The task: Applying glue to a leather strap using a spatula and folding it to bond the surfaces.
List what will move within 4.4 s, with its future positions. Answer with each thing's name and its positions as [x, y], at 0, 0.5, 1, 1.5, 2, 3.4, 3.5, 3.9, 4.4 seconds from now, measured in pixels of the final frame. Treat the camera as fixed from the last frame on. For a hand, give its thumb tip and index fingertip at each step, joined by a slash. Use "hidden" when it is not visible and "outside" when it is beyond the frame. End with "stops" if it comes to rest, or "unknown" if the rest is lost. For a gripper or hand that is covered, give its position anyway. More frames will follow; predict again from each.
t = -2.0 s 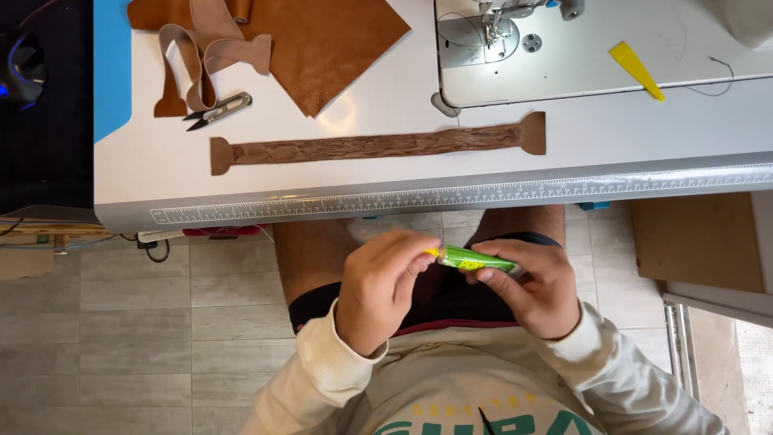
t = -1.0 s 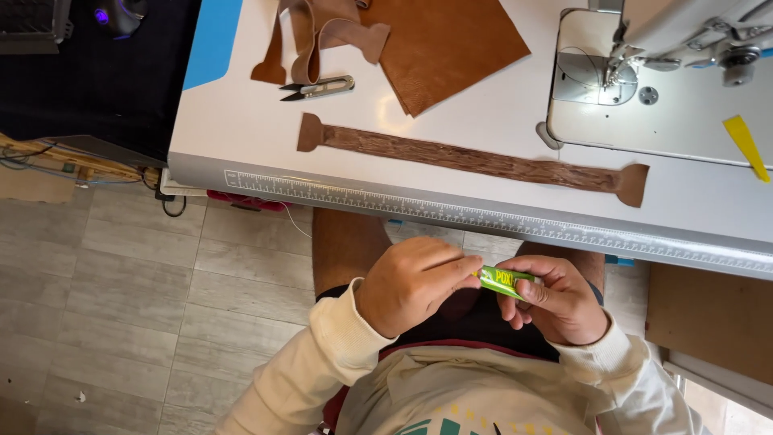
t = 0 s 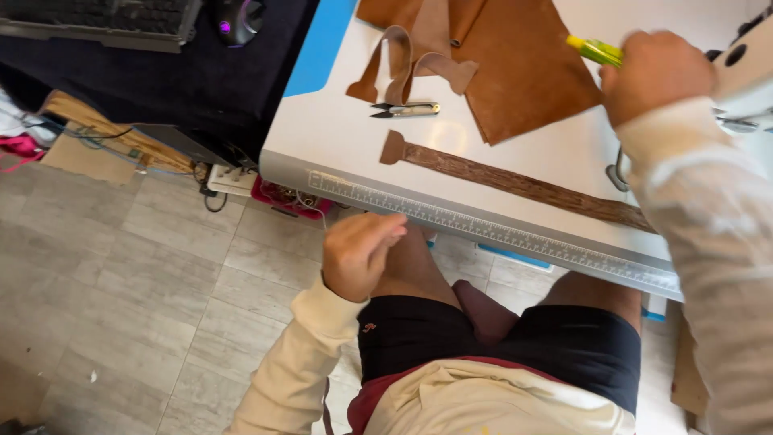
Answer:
green glue tube with yellow cap: [601, 52] [560, 17] [586, 48] [586, 48] hidden hidden hidden hidden hidden
long brown leather strap with flared ends: [539, 191] [539, 191] [553, 196] [561, 219] [556, 262] [519, 291] [518, 289] [513, 287] [509, 286]
left hand: [397, 225]/[405, 220] [388, 158]/[382, 149] [402, 187]/[385, 172] [399, 215]/[402, 213] [409, 301]/[420, 301] [539, 280]/[518, 228] [544, 280]/[522, 227] [543, 279]/[521, 231] [540, 276]/[517, 232]
right hand: [608, 69]/[636, 64] [557, 53]/[560, 63] [422, 182]/[418, 154] [428, 221]/[429, 188] [441, 299]/[440, 267] [570, 295]/[567, 284] [568, 293]/[566, 282] [563, 290]/[561, 279] [560, 292]/[562, 279]

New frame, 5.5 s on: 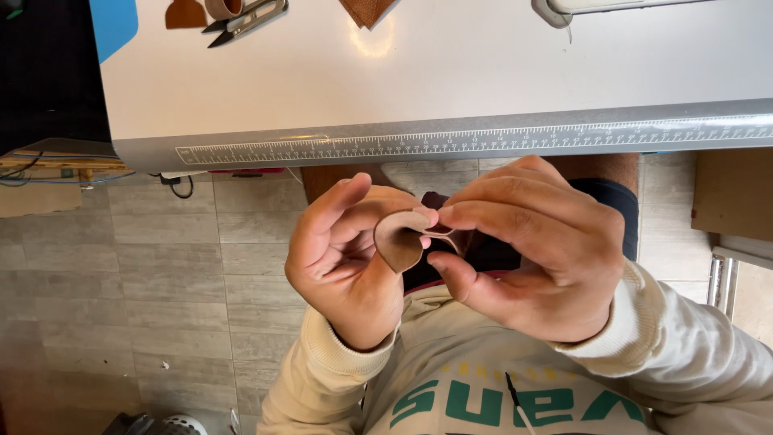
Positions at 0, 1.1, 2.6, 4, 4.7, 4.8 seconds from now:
long brown leather strap with flared ends: [415, 234] [428, 208] [434, 206] [440, 201] [427, 196] [426, 200]
left hand: [412, 223]/[359, 179] [444, 212]/[386, 157] [455, 214]/[387, 143] [457, 217]/[387, 144] [444, 207]/[392, 145] [446, 207]/[394, 144]
right hand: [430, 260]/[446, 222] [444, 215]/[458, 211] [456, 215]/[467, 205] [457, 218]/[467, 206] stops

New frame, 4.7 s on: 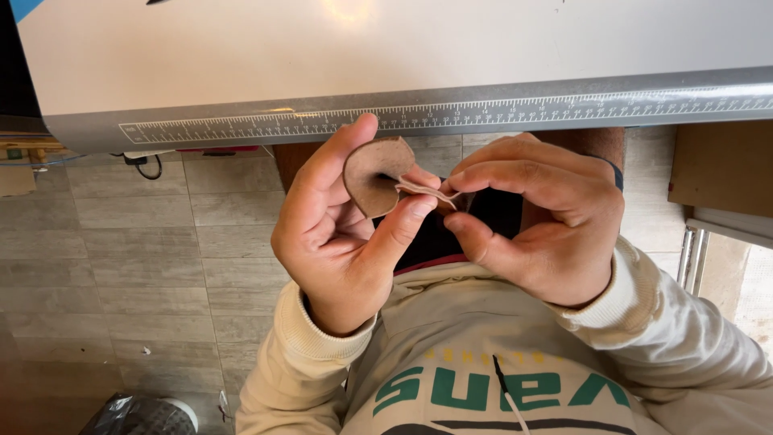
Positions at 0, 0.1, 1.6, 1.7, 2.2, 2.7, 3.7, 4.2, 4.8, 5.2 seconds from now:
long brown leather strap with flared ends: [401, 184] [400, 188] [407, 168] [403, 166] [390, 169] [394, 154] [391, 172] stops
left hand: [421, 196]/[358, 125] [423, 195]/[360, 123] [442, 196]/[414, 176] [435, 191]/[405, 175] [421, 190]/[389, 177] [425, 184]/[354, 117] [429, 197]/[369, 173] [425, 197]/[375, 171] [418, 194]/[354, 143] [418, 192]/[361, 139]
right hand: [440, 211]/[452, 187] [440, 207]/[447, 190] [443, 195]/[452, 195] [438, 195]/[447, 190] [437, 200]/[446, 196] [569, 133]/[553, 130] [434, 206]/[441, 193] stops

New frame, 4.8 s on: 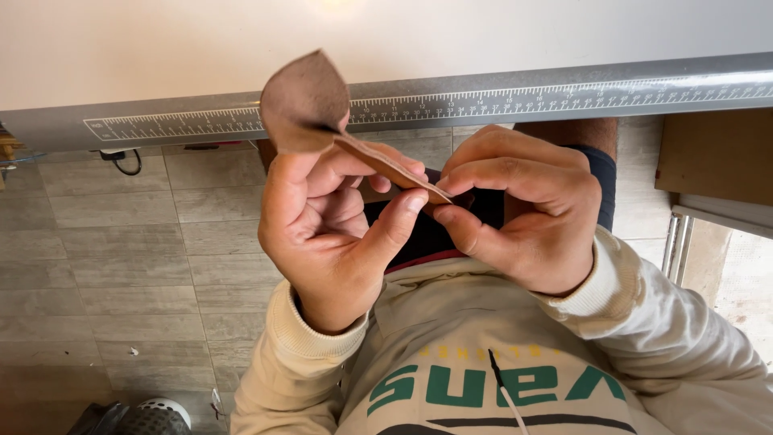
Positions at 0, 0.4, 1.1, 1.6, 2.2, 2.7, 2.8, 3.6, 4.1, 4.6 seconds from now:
long brown leather strap with flared ends: [386, 167] [384, 168] [390, 167] [386, 159] [387, 165] [400, 149] [413, 142] [399, 150] [399, 152] [391, 163]
left hand: [416, 192]/[346, 138] [416, 190]/[352, 133] [437, 204]/[363, 125] [428, 194]/[342, 99] [426, 192]/[345, 97] [261, 147]/[148, 99] [193, 175]/[83, 154] [430, 180]/[441, 176] [440, 188]/[445, 178] [425, 183]/[433, 176]
right hand: [433, 203]/[440, 191] [434, 199]/[441, 192] [432, 199]/[441, 195] [427, 219]/[445, 185] [436, 196]/[447, 194] [438, 194]/[451, 191] [445, 187]/[456, 182] [441, 187]/[453, 178] [443, 188]/[452, 183] [437, 193]/[450, 182]

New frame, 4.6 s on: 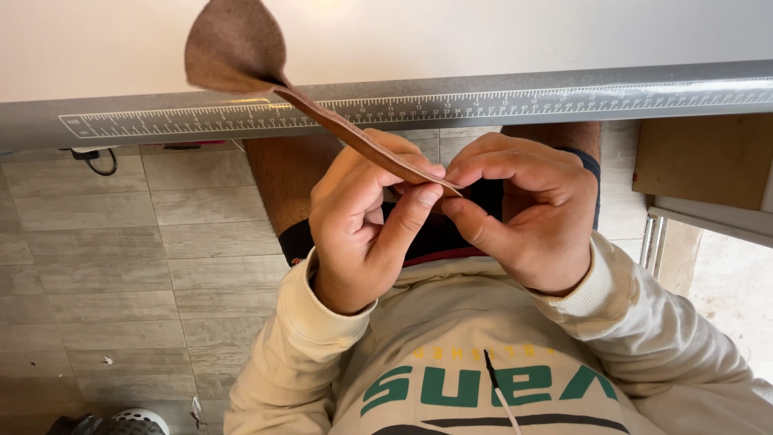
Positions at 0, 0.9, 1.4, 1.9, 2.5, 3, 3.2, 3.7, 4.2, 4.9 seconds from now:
long brown leather strap with flared ends: [393, 163] [398, 157] [401, 147] [392, 142] [390, 147] [390, 150] [394, 149] [395, 151] [394, 153] [393, 161]
left hand: [429, 184]/[437, 177] [429, 183]/[435, 170] [442, 174]/[449, 173] [433, 172]/[443, 168] [431, 175]/[435, 176] [429, 179]/[439, 175] [438, 183]/[441, 173] [435, 183]/[438, 182] [435, 185]/[439, 176] [445, 190]/[445, 182]

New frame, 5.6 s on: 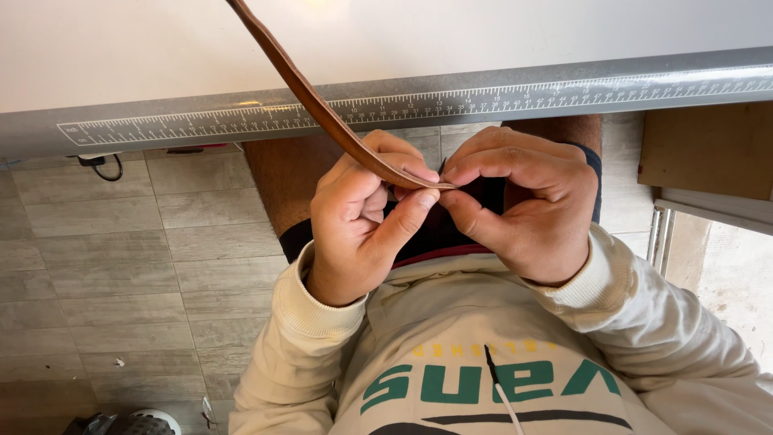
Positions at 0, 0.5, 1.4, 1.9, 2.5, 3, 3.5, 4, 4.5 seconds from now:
left hand: [431, 190]/[433, 178] [430, 189]/[435, 176] [436, 192]/[436, 174] [427, 187]/[426, 177] [423, 188]/[427, 177] [423, 194]/[423, 178] [413, 186]/[412, 183] [426, 193]/[426, 187] [417, 196]/[413, 190]
right hand: [436, 184]/[448, 183] [428, 189]/[446, 176] [432, 186]/[445, 182] [436, 188]/[449, 180] [433, 185]/[444, 184] [425, 206]/[439, 178] [423, 194]/[433, 189] [423, 194]/[435, 190] [420, 201]/[432, 194]

